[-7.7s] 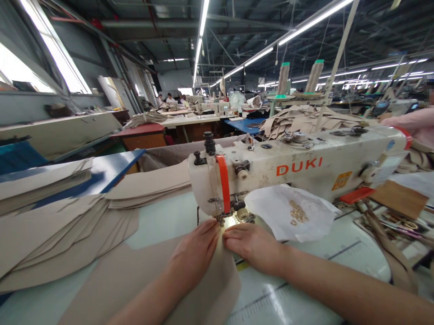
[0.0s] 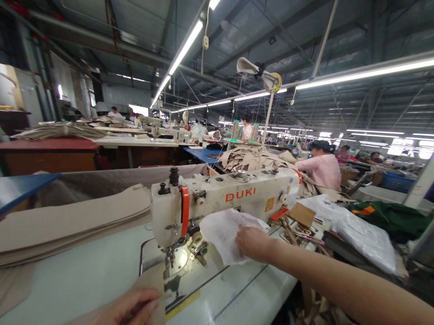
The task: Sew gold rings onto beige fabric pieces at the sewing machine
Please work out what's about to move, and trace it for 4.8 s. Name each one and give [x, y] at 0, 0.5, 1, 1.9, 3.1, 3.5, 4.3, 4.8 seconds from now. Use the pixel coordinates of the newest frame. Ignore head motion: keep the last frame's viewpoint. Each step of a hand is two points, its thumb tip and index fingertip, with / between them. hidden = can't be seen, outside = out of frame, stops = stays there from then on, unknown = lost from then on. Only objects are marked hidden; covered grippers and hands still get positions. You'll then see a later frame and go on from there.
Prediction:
small gold ring: hidden [215, 257] [167, 296] [150, 305] [149, 304] [152, 302] [155, 301] [161, 294]
small beige fabric strip: hidden hidden [156, 299] [139, 310] [144, 308] [147, 306] [151, 304] [155, 298]
right hand: [243, 246]/[241, 248] [222, 260]/[210, 266] [176, 295]/[171, 297] [146, 312]/[155, 306] [160, 302]/[156, 314] [158, 303]/[158, 312] [161, 300]/[157, 314] [169, 292]/[164, 302]

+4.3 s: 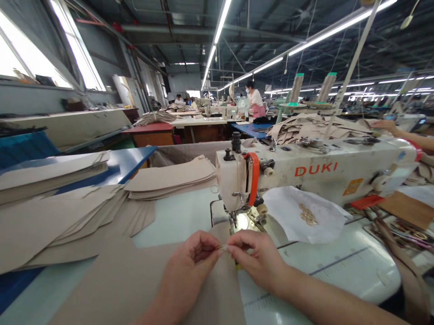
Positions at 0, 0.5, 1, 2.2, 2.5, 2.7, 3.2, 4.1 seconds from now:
beige fabric piece: [149, 282] [152, 284] [146, 299] [152, 293] [155, 289] [155, 286] stops
left hand: [221, 250]/[218, 249] [215, 249]/[219, 236] [215, 264]/[221, 245] [224, 245]/[229, 252] [226, 244]/[229, 252] stops
right hand: [230, 248]/[228, 257] [235, 244]/[232, 250] [232, 248]/[229, 254] [246, 280]/[240, 274] [233, 277]/[234, 276] [234, 278]/[234, 279] [234, 278]/[234, 279] [235, 275]/[232, 274]

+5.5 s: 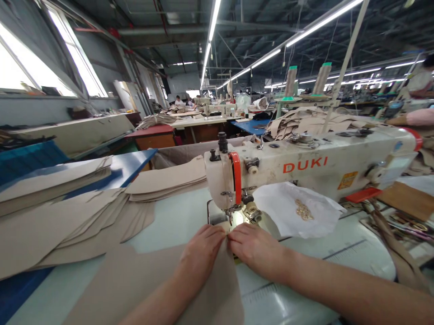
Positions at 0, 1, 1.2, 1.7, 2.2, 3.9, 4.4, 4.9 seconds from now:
beige fabric piece: [159, 282] [178, 253] [180, 259] [173, 259] [177, 251] hidden [165, 177] [168, 178]
beige fabric piece: [44, 227] [44, 227] [44, 227] [44, 227] [44, 227] [44, 227] [44, 227] outside
left hand: [226, 236]/[230, 241] [228, 220]/[233, 224] [228, 221]/[232, 224] [226, 231]/[232, 224] [226, 226]/[231, 221] unknown
right hand: [232, 252]/[231, 249] [236, 236]/[234, 234] [236, 242]/[235, 241] [236, 249]/[235, 247] [236, 244]/[238, 245] [226, 274]/[210, 262] unknown

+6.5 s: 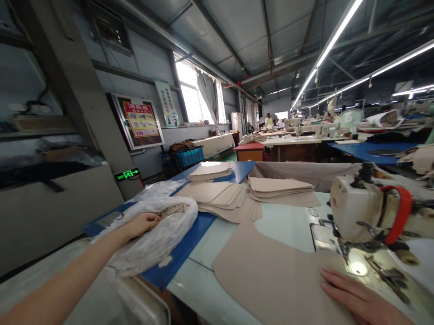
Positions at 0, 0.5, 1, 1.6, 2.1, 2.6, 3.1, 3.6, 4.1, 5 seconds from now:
beige fabric piece: hidden [282, 279] [273, 268] [294, 246] [293, 246] [292, 246] [291, 246] [288, 243] [272, 249] [271, 257]
small gold ring: hidden hidden hidden hidden hidden hidden hidden outside [386, 288] [360, 264]
small beige fabric strip: hidden hidden [194, 197] hidden hidden hidden hidden hidden [337, 267] [346, 266]

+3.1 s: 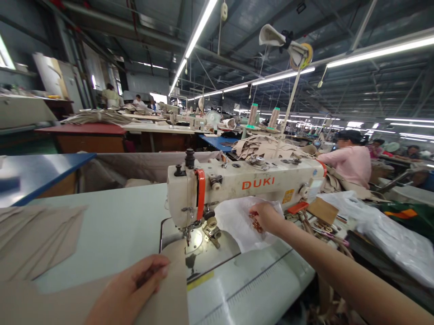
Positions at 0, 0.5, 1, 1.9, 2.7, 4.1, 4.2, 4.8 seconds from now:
beige fabric piece: [108, 298] [98, 302] outside outside stops
small gold ring: hidden [242, 222] [201, 272] [183, 264] [171, 280] [170, 275] [169, 279] [167, 287]
left hand: [167, 270]/[168, 271] [167, 270]/[170, 268] [167, 281]/[171, 283] [166, 282]/[170, 288] [162, 286]/[168, 295] [161, 290]/[167, 300] [162, 291]/[168, 301] [170, 272]/[174, 280]
right hand: [249, 217]/[251, 218] [243, 224]/[243, 221] [205, 272]/[203, 269] [177, 268]/[182, 262] [173, 285]/[164, 292] [175, 276]/[174, 285] [172, 282]/[170, 291] unknown

